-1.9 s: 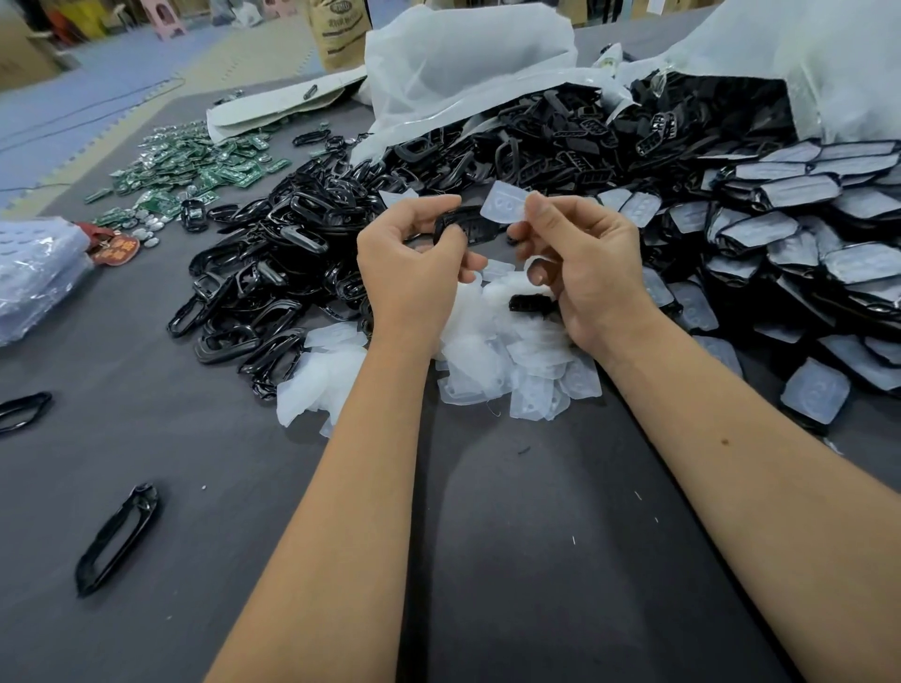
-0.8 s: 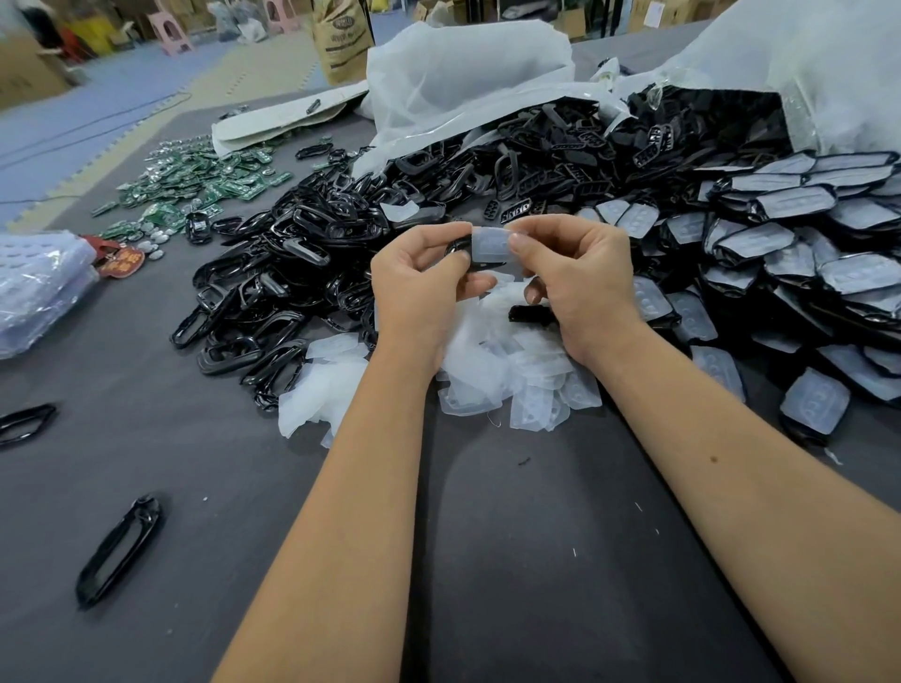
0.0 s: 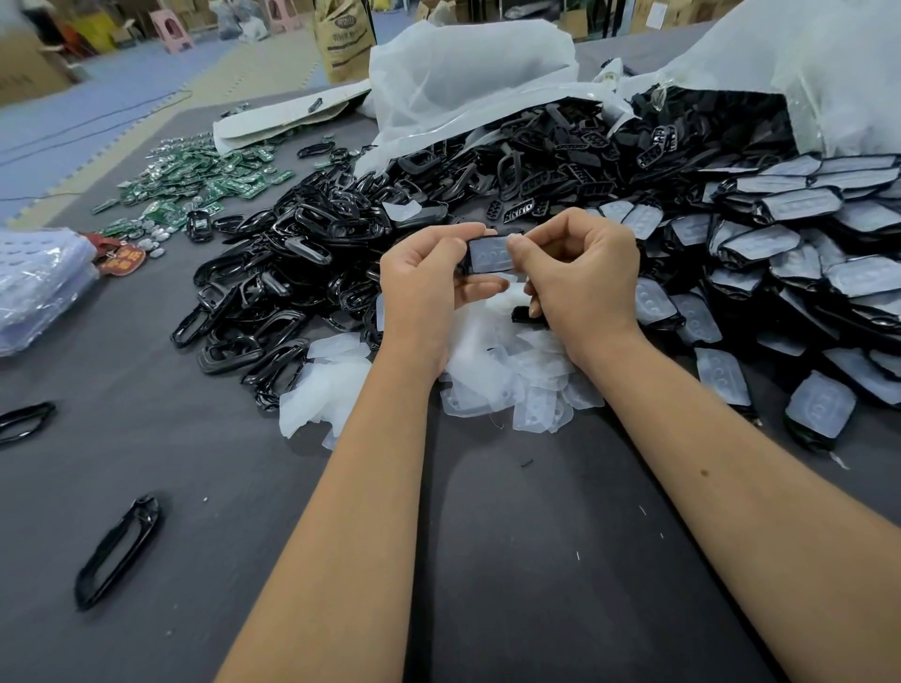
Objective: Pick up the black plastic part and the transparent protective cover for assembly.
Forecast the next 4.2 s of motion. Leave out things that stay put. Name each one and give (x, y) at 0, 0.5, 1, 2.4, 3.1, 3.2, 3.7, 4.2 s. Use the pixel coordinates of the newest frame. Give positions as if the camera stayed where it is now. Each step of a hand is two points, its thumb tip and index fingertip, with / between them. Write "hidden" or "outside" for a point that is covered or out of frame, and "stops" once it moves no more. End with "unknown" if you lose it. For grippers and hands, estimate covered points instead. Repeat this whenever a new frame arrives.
left hand: (455, 254)/(485, 238) (446, 250)/(477, 238) (457, 252)/(483, 237) (472, 248)/(479, 238) (479, 256)/(480, 243) (478, 253)/(478, 242) (485, 252)/(484, 245) (488, 258)/(481, 247)
right hand: (513, 238)/(525, 254) (512, 228)/(521, 242) (515, 236)/(528, 250) (509, 235)/(519, 245) (509, 250)/(512, 252) (510, 251)/(512, 251) (501, 258)/(511, 252) (517, 252)/(511, 250)

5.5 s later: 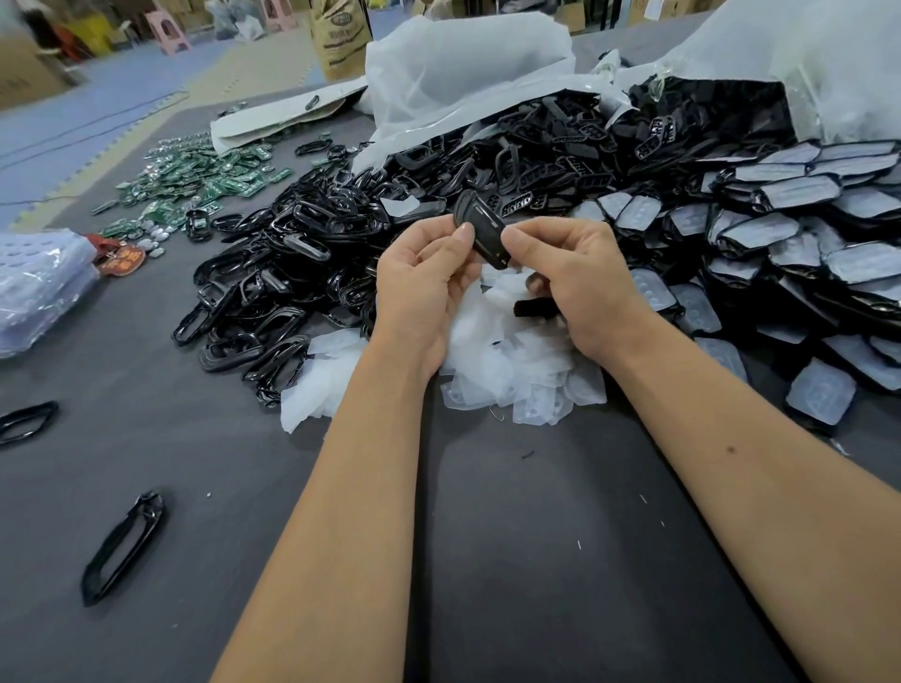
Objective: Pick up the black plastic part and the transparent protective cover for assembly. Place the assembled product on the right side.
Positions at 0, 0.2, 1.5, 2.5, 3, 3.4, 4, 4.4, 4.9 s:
black plastic key fob shell: (481, 228) (483, 229) (504, 230) (769, 187) hidden hidden hidden hidden hidden
left hand: (471, 238)/(472, 232) (470, 234)/(471, 228) (490, 223)/(494, 209) (738, 222)/(761, 171) (650, 199)/(665, 196) (491, 253)/(514, 242) (441, 244)/(436, 230) (440, 242)/(438, 215) (411, 239)/(412, 218)
right hand: (505, 237)/(495, 245) (508, 241)/(498, 228) (525, 250)/(516, 200) (804, 199)/(752, 165) (782, 168)/(745, 177) (571, 237)/(538, 233) (552, 230)/(528, 235) (554, 223)/(514, 221) (524, 203)/(519, 204)

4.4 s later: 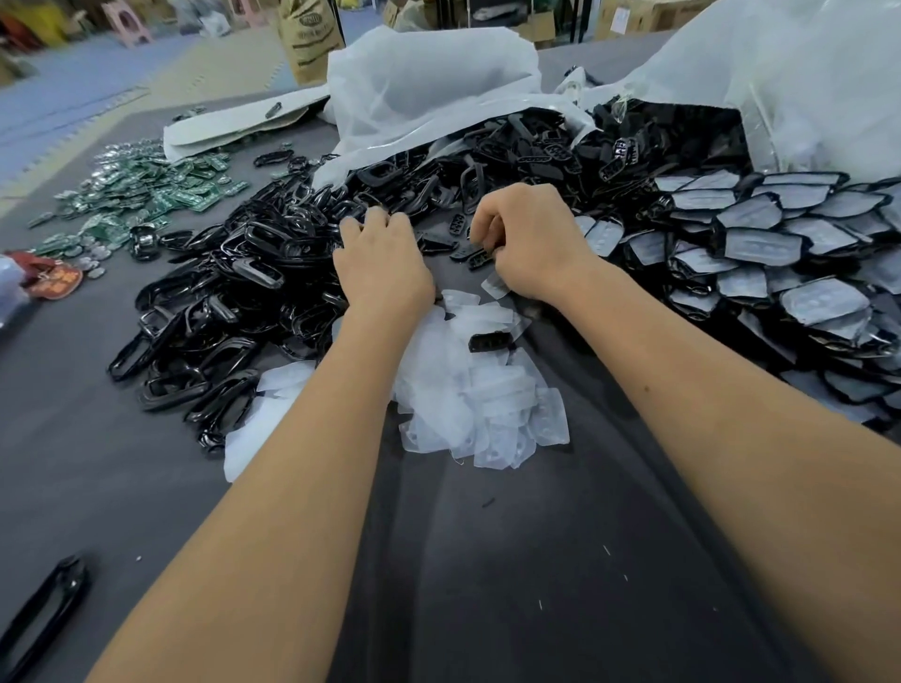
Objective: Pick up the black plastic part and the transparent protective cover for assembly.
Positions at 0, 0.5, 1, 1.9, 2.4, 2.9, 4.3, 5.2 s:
black plastic key fob shell: hidden hidden hidden (405, 238) (427, 275) (440, 279) (445, 279) (438, 281)
small black button insert: hidden hidden (465, 246) (460, 261) (454, 269) (475, 238) (451, 279) (441, 283)
left hand: (402, 265)/(401, 236) (372, 262)/(374, 239) (356, 175)/(365, 192) (379, 239)/(392, 243) (403, 288)/(414, 263) (409, 297)/(420, 266) (432, 292)/(428, 269) (431, 292)/(422, 273)
right hand: (518, 248)/(478, 246) (488, 227)/(483, 229) (469, 230)/(466, 231) (475, 250)/(472, 249) (466, 270)/(469, 257) (490, 252)/(469, 229) (446, 270)/(480, 260) (458, 284)/(459, 277)

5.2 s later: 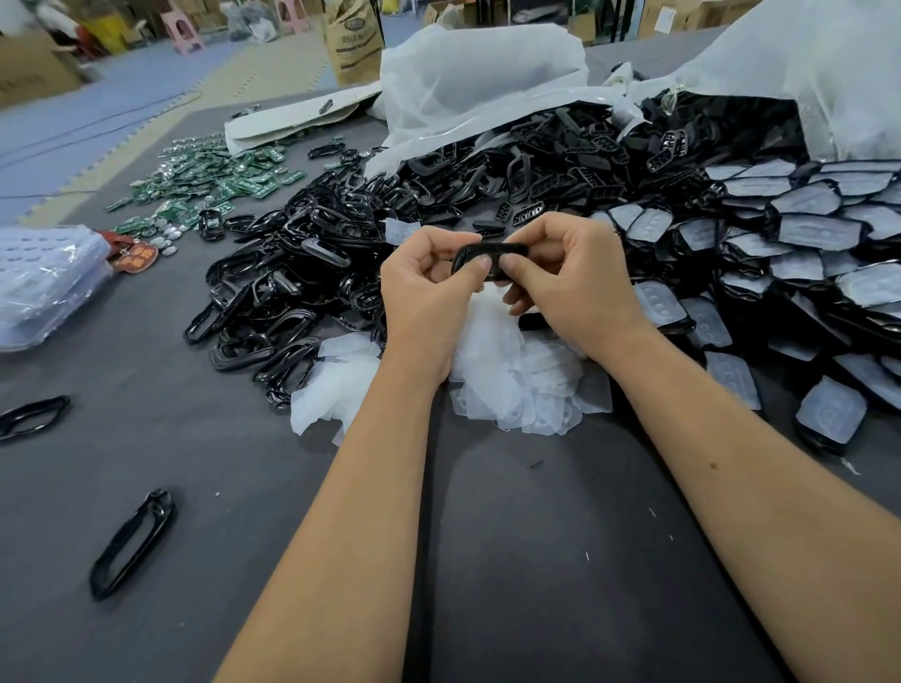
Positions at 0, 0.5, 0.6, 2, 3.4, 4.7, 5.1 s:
black plastic key fob shell: (490, 259) (432, 247) (432, 245) (358, 178) (490, 256) (485, 264) (486, 264)
small black button insert: (493, 262) (434, 247) (435, 245) hidden (493, 258) hidden hidden
translucent protective cover: hidden hidden hidden (521, 227) (526, 231) (494, 261) (493, 260)
left hand: (482, 270)/(476, 250) (427, 251)/(414, 239) (428, 250)/(415, 238) (365, 205)/(355, 188) (480, 272)/(475, 252) (457, 235)/(479, 247) (461, 238)/(485, 249)
right hand: (508, 263)/(510, 256) (477, 390)/(467, 363) (473, 383)/(471, 366) (528, 245)/(526, 261) (537, 227)/(542, 235) (511, 245)/(520, 253) (512, 243)/(523, 252)

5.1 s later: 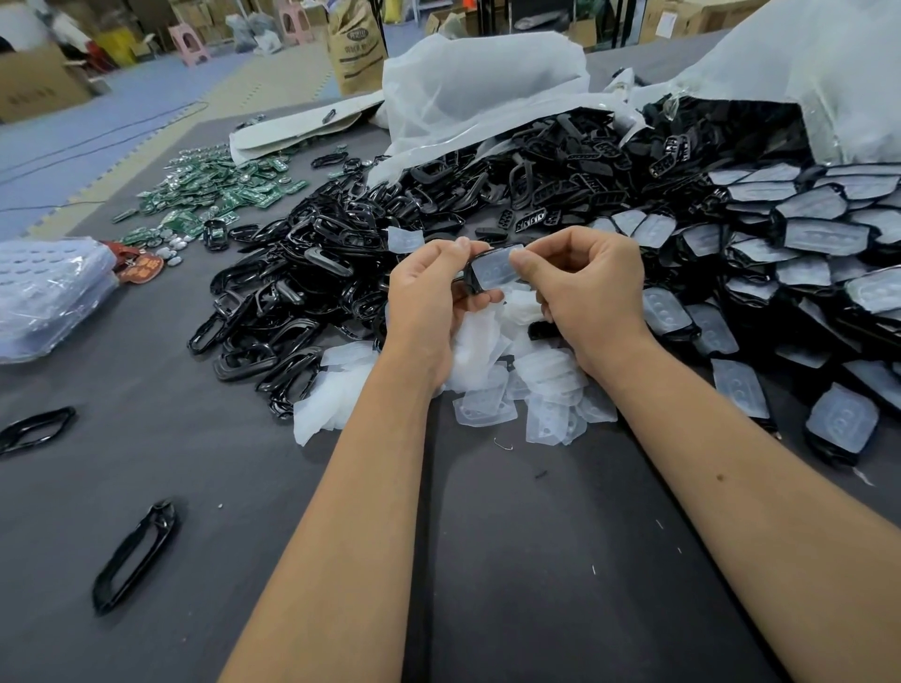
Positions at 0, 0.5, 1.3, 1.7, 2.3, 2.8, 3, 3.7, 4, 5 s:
left hand: (463, 246)/(487, 257) (459, 245)/(484, 258) (459, 243)/(484, 257) (474, 253)/(486, 260) (486, 275)/(487, 261) (490, 271)/(487, 263) (488, 268)/(485, 260) (482, 265)/(486, 252) (492, 267)/(490, 255) (486, 275)/(484, 255)
right hand: (514, 251)/(525, 260) (510, 251)/(520, 257) (510, 250)/(522, 257) (511, 253)/(523, 262) (508, 255)/(523, 265) (511, 251)/(523, 263) (509, 252)/(523, 267) (509, 254)/(520, 259) (517, 257)/(525, 268) (516, 251)/(524, 240)

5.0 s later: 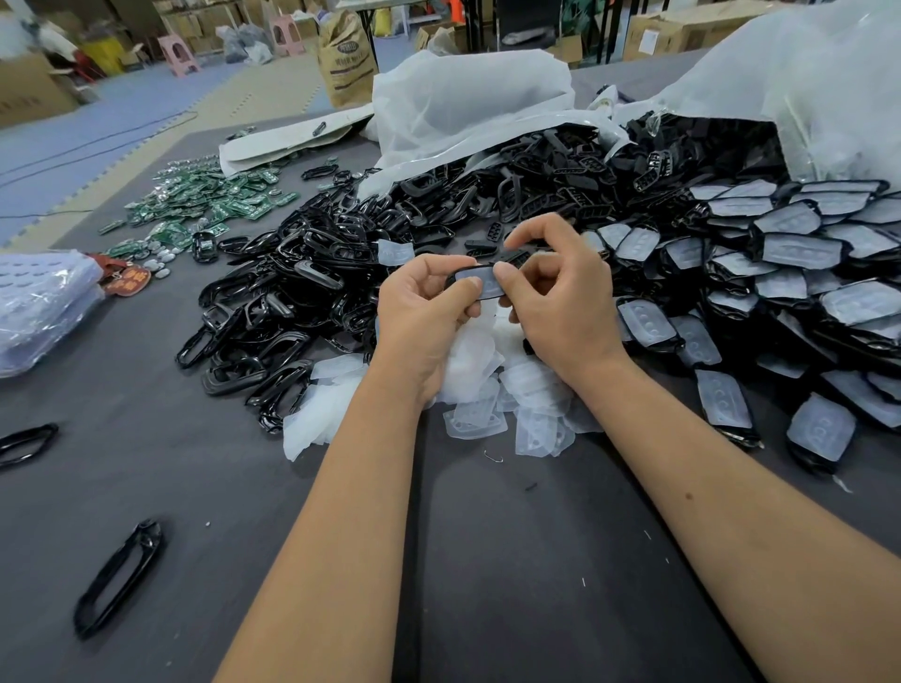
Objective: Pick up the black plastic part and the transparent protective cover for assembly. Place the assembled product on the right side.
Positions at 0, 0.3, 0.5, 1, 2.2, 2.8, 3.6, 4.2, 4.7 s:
black plastic key fob shell: (486, 279) (462, 274) (463, 273) (478, 254) (494, 268) (498, 271) (775, 234) hidden hidden
small black button insert: hidden hidden hidden (481, 255) (497, 271) (501, 273) hidden hidden hidden
translucent protective cover: (483, 282) (459, 269) (462, 269) hidden hidden hidden hidden hidden hidden
left hand: (475, 288)/(473, 269) (453, 276)/(446, 262) (441, 255)/(453, 260) (461, 266)/(472, 265) (473, 269)/(494, 269) (478, 270)/(494, 273) (718, 265)/(766, 232) (457, 286)/(474, 272) (440, 262)/(430, 273)
right hand: (505, 265)/(512, 254) (487, 276)/(466, 254) (479, 279)/(473, 255) (499, 267)/(490, 263) (516, 279)/(503, 241) (519, 282)/(520, 248) (826, 239)/(774, 237) (536, 267)/(502, 252) (528, 261)/(503, 250)

